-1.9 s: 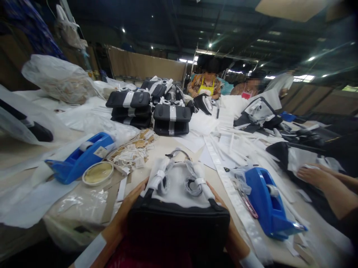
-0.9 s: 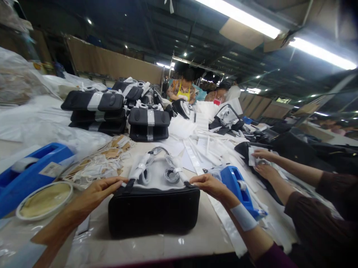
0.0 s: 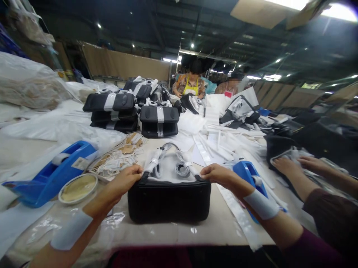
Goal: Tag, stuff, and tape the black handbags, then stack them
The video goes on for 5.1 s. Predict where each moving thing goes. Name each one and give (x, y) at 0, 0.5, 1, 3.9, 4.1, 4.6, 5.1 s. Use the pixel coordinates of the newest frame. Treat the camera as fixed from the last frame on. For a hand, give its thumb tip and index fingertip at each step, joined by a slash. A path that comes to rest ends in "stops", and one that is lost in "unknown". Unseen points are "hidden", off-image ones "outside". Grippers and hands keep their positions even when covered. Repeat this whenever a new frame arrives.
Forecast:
black handbag with wrapped handles: (169, 190) (171, 192) (171, 197) (173, 193) (179, 196) (174, 197) (173, 193)
left hand: (146, 176)/(143, 179) (143, 172)/(143, 176) (140, 169)/(142, 174) (136, 185)/(135, 175) (143, 191)/(140, 175) (148, 187)/(145, 175) (152, 181)/(149, 180)
right hand: (201, 178)/(202, 180) (203, 175)/(205, 178) (207, 172)/(201, 177) (214, 189)/(208, 178) (211, 196)/(206, 181) (201, 189)/(201, 188) (197, 183)/(194, 184)

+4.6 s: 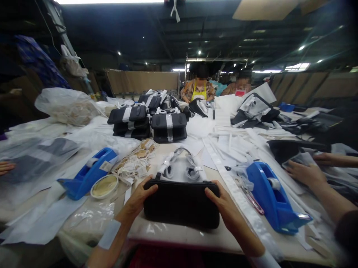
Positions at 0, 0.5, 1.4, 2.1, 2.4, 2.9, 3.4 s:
left hand: (157, 185)/(156, 175) (161, 180)/(159, 179) (163, 183)/(160, 183) (164, 180)/(161, 182) (164, 180)/(160, 182) (172, 164)/(174, 158) (186, 157)/(187, 159)
right hand: (206, 188)/(207, 188) (203, 183)/(201, 184) (201, 184)/(203, 183) (199, 184)/(197, 176) (186, 187)/(183, 179) stops

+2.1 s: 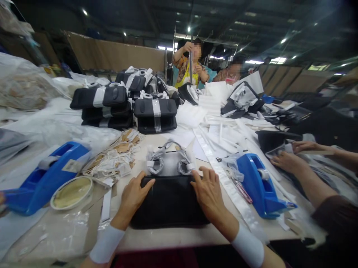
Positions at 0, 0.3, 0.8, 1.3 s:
left hand: (153, 179)/(149, 182) (153, 179)/(148, 181) (162, 162)/(164, 154) (177, 150)/(178, 152)
right hand: (193, 181)/(191, 173) (179, 186)/(175, 177) stops

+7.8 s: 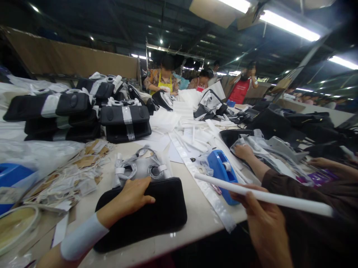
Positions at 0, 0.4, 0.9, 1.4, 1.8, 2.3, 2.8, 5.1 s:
black handbag with wrapped handles: (144, 203) (143, 200) (143, 201) (145, 201) (146, 203) (146, 204) (143, 203) (148, 193)
white foam stick: hidden (206, 176) (189, 183) (185, 181) hidden hidden hidden hidden
left hand: (152, 198)/(151, 190) (152, 199)/(150, 191) (152, 199)/(151, 191) (153, 199)/(150, 192) (154, 201)/(151, 191) (155, 202)/(152, 188) (151, 195)/(148, 189) (148, 157)/(150, 159)

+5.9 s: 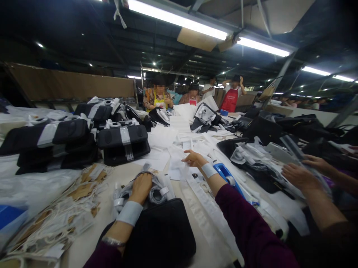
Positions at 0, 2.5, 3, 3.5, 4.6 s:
black handbag with wrapped handles: (151, 227) (152, 210) (150, 197) (155, 226) (155, 228)
translucent wrapping strip: (206, 205) hidden hidden hidden (138, 176)
left hand: (150, 179)/(151, 179) (140, 181)/(142, 182) (140, 182)/(141, 180) (143, 177)/(144, 179) (130, 168)/(137, 171)

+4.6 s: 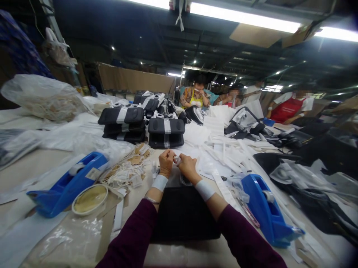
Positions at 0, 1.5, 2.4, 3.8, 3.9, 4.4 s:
translucent wrapping strip: (176, 160) (173, 166) (172, 185) (176, 197) (176, 198) (179, 195)
left hand: (172, 152)/(176, 156) (164, 147)/(175, 154) (169, 147)/(178, 156) (184, 166)/(183, 169) (183, 167)/(183, 170) (182, 170)/(184, 172)
right hand: (181, 163)/(178, 160) (175, 173)/(173, 172) (165, 204)/(171, 195) (177, 229)/(171, 229) (177, 231)/(171, 230) (181, 229)/(173, 228)

